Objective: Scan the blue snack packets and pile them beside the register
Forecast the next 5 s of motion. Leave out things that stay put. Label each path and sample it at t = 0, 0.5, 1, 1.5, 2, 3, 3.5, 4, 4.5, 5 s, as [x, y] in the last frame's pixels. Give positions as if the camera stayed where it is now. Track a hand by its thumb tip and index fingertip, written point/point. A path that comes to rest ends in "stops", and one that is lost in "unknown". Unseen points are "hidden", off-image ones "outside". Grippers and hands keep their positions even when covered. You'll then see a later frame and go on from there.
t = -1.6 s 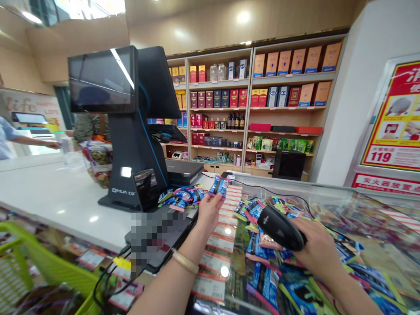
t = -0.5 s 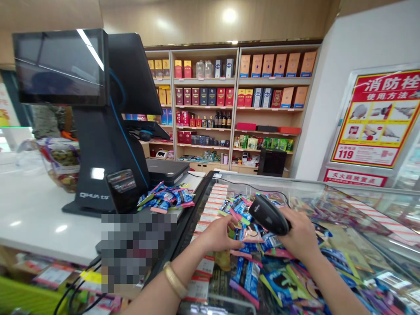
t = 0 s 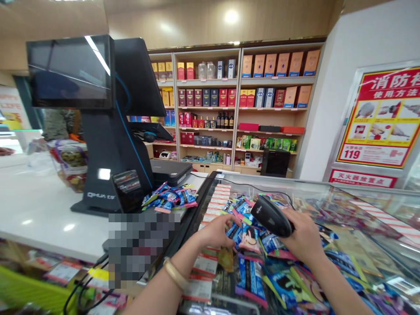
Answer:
black handheld barcode scanner: [272, 216] [266, 222] [266, 223] [267, 224] [271, 220] [269, 219] [261, 229] [261, 229] [264, 228] [266, 227]
blue snack packet with pink ends: [234, 231] [225, 204] [224, 204] [174, 191] [177, 197] [185, 210] stops
blue snack packet with pink ends: [249, 239] [249, 239] [249, 239] [249, 239] [249, 239] [224, 203] [225, 202] [224, 202] [179, 187] hidden
left hand: [233, 250]/[238, 228] [229, 215]/[223, 198] [231, 216]/[225, 200] [186, 188]/[173, 183] unknown
right hand: [281, 225]/[275, 216] [277, 229]/[268, 219] [276, 229]/[268, 221] [278, 230]/[269, 220] [279, 227]/[273, 217] [278, 226]/[273, 217] [271, 236]/[263, 226] [272, 236]/[263, 227] [273, 235]/[265, 224] [275, 232]/[267, 222]

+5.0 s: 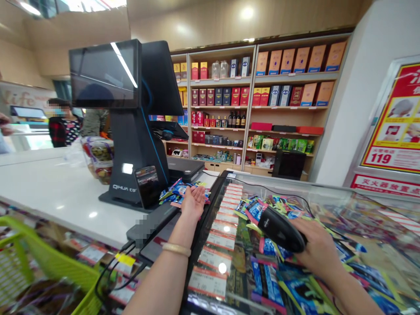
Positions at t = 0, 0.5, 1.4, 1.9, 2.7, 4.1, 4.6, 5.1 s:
black handheld barcode scanner: [282, 230] [289, 223] [286, 223] [278, 233] [280, 232] [292, 217] [292, 218] [283, 233]
blue snack packet with pink ends: [266, 283] [266, 283] [242, 214] [240, 215] [180, 188] hidden hidden hidden
blue snack packet with green ends: hidden hidden hidden hidden hidden [278, 239] [252, 212] [243, 211]
left hand: [190, 187]/[196, 185] [247, 220]/[250, 212] [241, 228]/[245, 210] [236, 225]/[242, 206] [195, 196]/[186, 183] [280, 270]/[291, 255] [253, 218]/[253, 216] [239, 200]/[242, 202]
right hand: [292, 236]/[283, 225] [296, 230]/[291, 221] [294, 230]/[288, 220] [289, 239]/[280, 231] [291, 239]/[281, 228] [298, 226]/[296, 216] [299, 226]/[295, 217] [284, 243]/[282, 229]

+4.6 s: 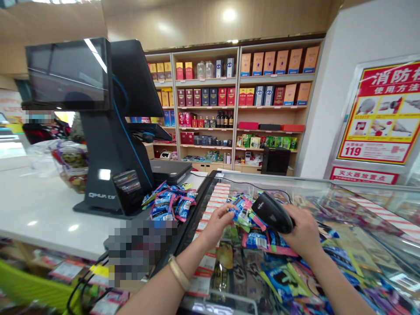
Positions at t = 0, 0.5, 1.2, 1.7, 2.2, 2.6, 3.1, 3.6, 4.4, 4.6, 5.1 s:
black handheld barcode scanner: [272, 213] [264, 228] [264, 228] [270, 219] [277, 210] [275, 211] [270, 218] stops
blue snack packet with green ends: [233, 210] [224, 210] [219, 207] [181, 195] [181, 204] [181, 204] [181, 204] [181, 204] hidden hidden hidden
blue snack packet with pink ends: hidden hidden hidden hidden [245, 221] [244, 223] [229, 207] [229, 206] [175, 191] hidden hidden
left hand: [236, 216]/[237, 214] [222, 199]/[227, 201] [217, 198]/[220, 198] [188, 202]/[189, 192] [245, 233]/[249, 212] [246, 236]/[248, 217] [226, 206]/[223, 202] [227, 204]/[224, 199] [184, 194]/[185, 185] [183, 196]/[185, 188] [228, 219]/[229, 204]
right hand: [278, 220]/[275, 211] [265, 236]/[263, 224] [267, 236]/[263, 225] [279, 224]/[271, 215] [278, 220]/[280, 210] [277, 222]/[276, 210] [278, 225]/[272, 217] [276, 226]/[271, 220] [277, 225]/[270, 219] stops

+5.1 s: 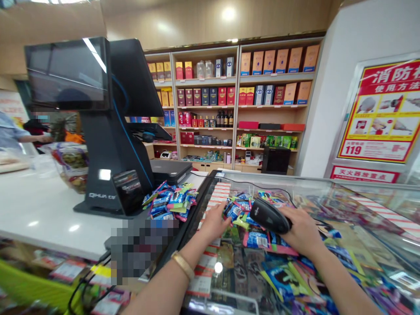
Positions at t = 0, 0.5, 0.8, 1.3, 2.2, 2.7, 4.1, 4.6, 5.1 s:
blue snack packet with pink ends: [231, 211] [226, 211] [224, 204] [226, 204] [170, 193] hidden hidden hidden hidden
blue snack packet with green ends: hidden hidden hidden hidden hidden [231, 206] [227, 196] [218, 188] [175, 186]
left hand: [229, 218]/[229, 203] [227, 220]/[226, 205] [228, 212]/[224, 200] [230, 212]/[225, 200] [180, 194]/[182, 189] [230, 212]/[228, 200] [230, 205]/[224, 194] [217, 196]/[213, 187] [185, 188]/[175, 179]

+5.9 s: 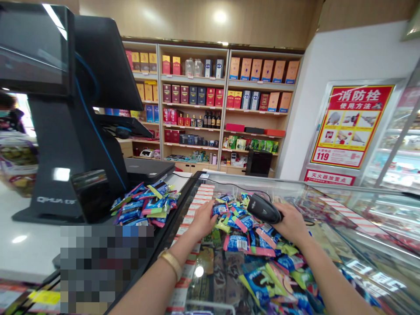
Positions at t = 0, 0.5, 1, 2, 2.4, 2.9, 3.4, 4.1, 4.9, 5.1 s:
black handheld barcode scanner: [264, 209] [261, 214] [256, 217] [261, 215] [259, 216] [258, 218] [255, 221] [259, 215] stops
blue snack packet with pink ends: [220, 209] [216, 210] [219, 205] [181, 206] [181, 206] [181, 206] [181, 206] hidden hidden hidden
blue snack packet with green ends: hidden hidden hidden hidden [224, 222] [217, 205] [222, 204] [176, 203] [177, 224] [177, 224]
left hand: [213, 215]/[217, 202] [213, 217]/[216, 205] [216, 212]/[217, 197] [216, 220]/[216, 203] [222, 233]/[229, 216] [209, 202]/[214, 203] [216, 202]/[221, 197] [189, 217]/[187, 213] [218, 209]/[221, 208] [214, 204]/[214, 201]
right hand: [270, 216]/[266, 211] [265, 221]/[261, 213] [259, 226]/[260, 221] [265, 222]/[262, 212] [262, 224]/[260, 215] [262, 225]/[260, 217] [262, 228]/[257, 222] [263, 223]/[261, 214] stops

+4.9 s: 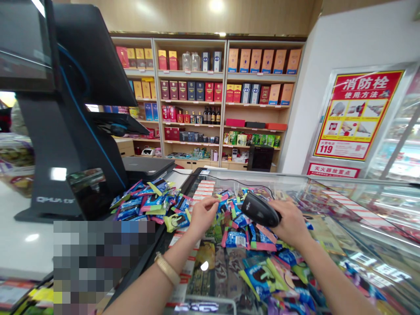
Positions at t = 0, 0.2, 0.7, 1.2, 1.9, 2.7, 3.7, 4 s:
black handheld barcode scanner: [261, 210] [259, 212] [255, 221] [252, 225] [262, 212] [261, 211] [249, 230] [249, 231]
blue snack packet with pink ends: [222, 203] [218, 201] [206, 211] [211, 217] [175, 198] hidden hidden hidden
blue snack packet with pink ends: [235, 239] [235, 239] [235, 239] [235, 239] [235, 239] [231, 236] [208, 216] [207, 217]
left hand: [218, 205]/[221, 203] [214, 200]/[213, 197] [207, 194]/[217, 194] [217, 198]/[223, 197] [189, 205]/[192, 206] [223, 238]/[231, 220] [214, 198]/[217, 198] [214, 198]/[216, 199]
right hand: [264, 217]/[262, 208] [263, 219]/[261, 210] [263, 225]/[255, 219] [255, 230]/[253, 226] [265, 218]/[262, 211] [266, 217]/[262, 210] [249, 242]/[250, 226] [251, 239]/[249, 228]

